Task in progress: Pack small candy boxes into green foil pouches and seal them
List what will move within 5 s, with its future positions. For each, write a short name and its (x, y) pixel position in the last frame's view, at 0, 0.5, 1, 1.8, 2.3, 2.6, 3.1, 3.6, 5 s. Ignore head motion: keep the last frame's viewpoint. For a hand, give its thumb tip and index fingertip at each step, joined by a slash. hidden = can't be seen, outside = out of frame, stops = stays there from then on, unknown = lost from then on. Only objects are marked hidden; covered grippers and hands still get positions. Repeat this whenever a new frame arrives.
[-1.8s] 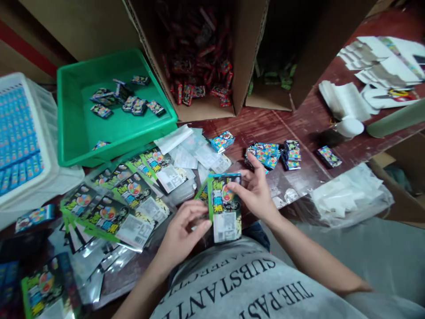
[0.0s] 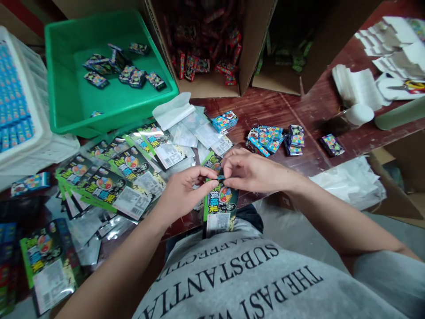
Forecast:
green foil pouch: (220, 206) (168, 216) (23, 274) (28, 287) stops
green foil pouch: hidden hidden hidden (175, 181) (180, 181) (183, 211) (194, 176) (217, 184) (217, 184)
left hand: (215, 184)/(216, 179) (178, 217)/(150, 184) (56, 261)/(4, 261) (151, 216)/(157, 213) (153, 209)/(161, 200) (177, 212)/(183, 198) (194, 169)/(191, 166) (194, 153)/(180, 137) (242, 147)/(243, 146)
right hand: (225, 183)/(227, 178) (168, 183)/(172, 177) (151, 230)/(121, 214) unknown

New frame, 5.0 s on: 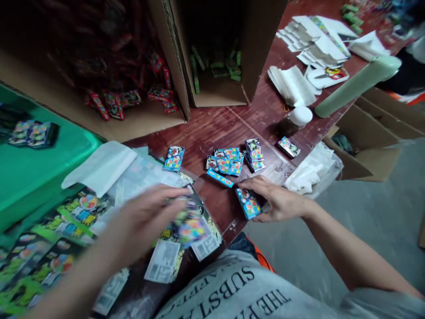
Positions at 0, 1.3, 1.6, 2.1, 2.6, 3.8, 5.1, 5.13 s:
green foil pouch: (198, 227) (207, 217) (198, 223) (187, 245) (193, 234) (196, 226) hidden hidden
blue candy box: (248, 203) (265, 214) (258, 205) (227, 215) (229, 230) (227, 220) hidden hidden
purple candy box: (191, 227) (249, 219) (243, 206) (241, 215) (245, 225) (241, 220) hidden hidden
left hand: (201, 204)/(204, 196) (208, 239)/(211, 203) (199, 241)/(197, 211) (188, 266)/(185, 233) (192, 259)/(188, 225) (196, 245)/(193, 213) unknown
right hand: (256, 222)/(239, 187) (263, 238)/(250, 198) (253, 226)/(244, 187) (236, 240)/(227, 206) (244, 244)/(230, 223) (236, 241)/(227, 215) (241, 235)/(233, 205) (242, 229)/(235, 200)

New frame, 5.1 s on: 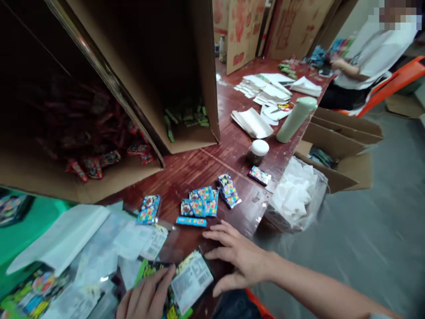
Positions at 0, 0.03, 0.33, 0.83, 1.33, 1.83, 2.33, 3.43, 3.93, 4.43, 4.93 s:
green foil pouch: hidden hidden hidden hidden (167, 311) (167, 311) (167, 311) (167, 311) outside (186, 311) (182, 315)
red candy box: hidden hidden hidden hidden (180, 215) (233, 254) (227, 249) (235, 239) (221, 283) (212, 281) (208, 282)
green candy box: hidden hidden hidden hidden (240, 204) (249, 225) (244, 233) (247, 236) (236, 266) (224, 269) (223, 270)
right hand: (219, 298)/(209, 257) (219, 289)/(209, 250) (194, 145)/(193, 126) (193, 133)/(195, 129) (245, 204)/(239, 185) (248, 242)/(246, 206) (245, 244)/(247, 226) (248, 266)/(228, 221) (242, 300)/(207, 260) (228, 301)/(198, 258) (238, 293)/(211, 256)

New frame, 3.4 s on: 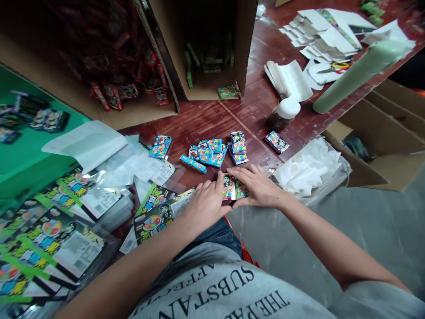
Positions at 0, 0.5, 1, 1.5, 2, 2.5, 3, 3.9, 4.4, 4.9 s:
green foil pouch: (166, 217) (166, 225) (176, 222) (173, 224) (173, 221) (122, 253) (110, 246) (89, 244) (92, 237) (91, 236)
red candy box: (228, 187) (207, 211) (201, 210) (197, 210) hidden hidden hidden hidden hidden hidden
green candy box: (241, 187) (223, 203) (213, 205) (211, 205) (195, 206) hidden hidden hidden hidden hidden
white sticker sheet: (86, 144) (86, 144) (86, 144) (86, 144) (86, 144) (86, 144) (86, 144) (86, 144) (99, 161) (95, 164)
left hand: (231, 207)/(224, 173) (173, 238)/(170, 205) (182, 237)/(183, 204) (184, 235)/(181, 202) (184, 231)/(176, 197) (133, 223)/(121, 199) (111, 214)/(123, 210) (107, 214)/(111, 216) (103, 213)/(112, 212) (68, 164)/(67, 154)
right hand: (234, 209)/(226, 170) (222, 227)/(199, 192) (211, 226)/(192, 191) (220, 223)/(204, 192) (208, 224)/(183, 199) (154, 209)/(148, 200) (135, 209)/(137, 203) (121, 208)/(127, 208) (107, 155)/(107, 145) (86, 161)/(94, 144)

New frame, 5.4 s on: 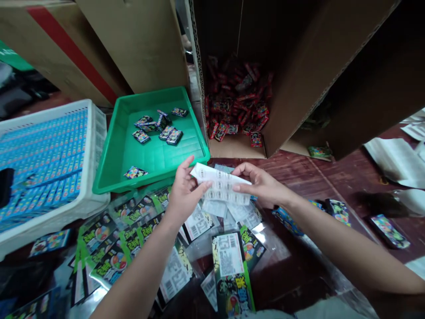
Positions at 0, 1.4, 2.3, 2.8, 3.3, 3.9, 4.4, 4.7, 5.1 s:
green foil pouch: (232, 272) (237, 277) (250, 317) (248, 318) outside outside outside outside outside
white sticker sheet: (222, 184) (228, 169) stops
left hand: (213, 183)/(194, 157) (224, 239)/(229, 235) (234, 258)/(237, 259) (235, 256)/(236, 255) (235, 264)/(227, 251) (261, 297)/(250, 266) (246, 294)/(234, 267) (235, 283)/(234, 277) (246, 298)/(243, 290)
right hand: (234, 189)/(235, 177) (249, 223)/(246, 197) (263, 257)/(273, 208) (245, 251)/(244, 206) (256, 257)/(263, 218) (278, 278)/(290, 214) (265, 292)/(285, 243) (268, 294)/(281, 245) (268, 307)/(275, 236)

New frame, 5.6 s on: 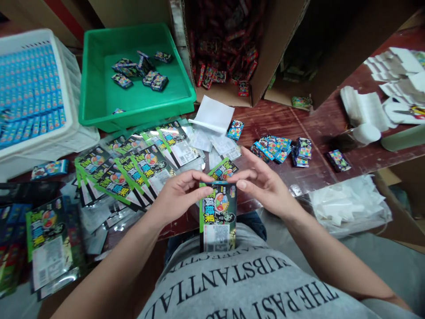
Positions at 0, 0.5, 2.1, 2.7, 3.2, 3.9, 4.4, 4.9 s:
green foil pouch: (218, 217) (208, 226) hidden hidden hidden hidden hidden hidden
stack of filled green pouches: hidden hidden hidden hidden (134, 257) (216, 206) (212, 226) (206, 262)
right hand: (238, 183)/(240, 150) (215, 190)/(211, 180) unknown

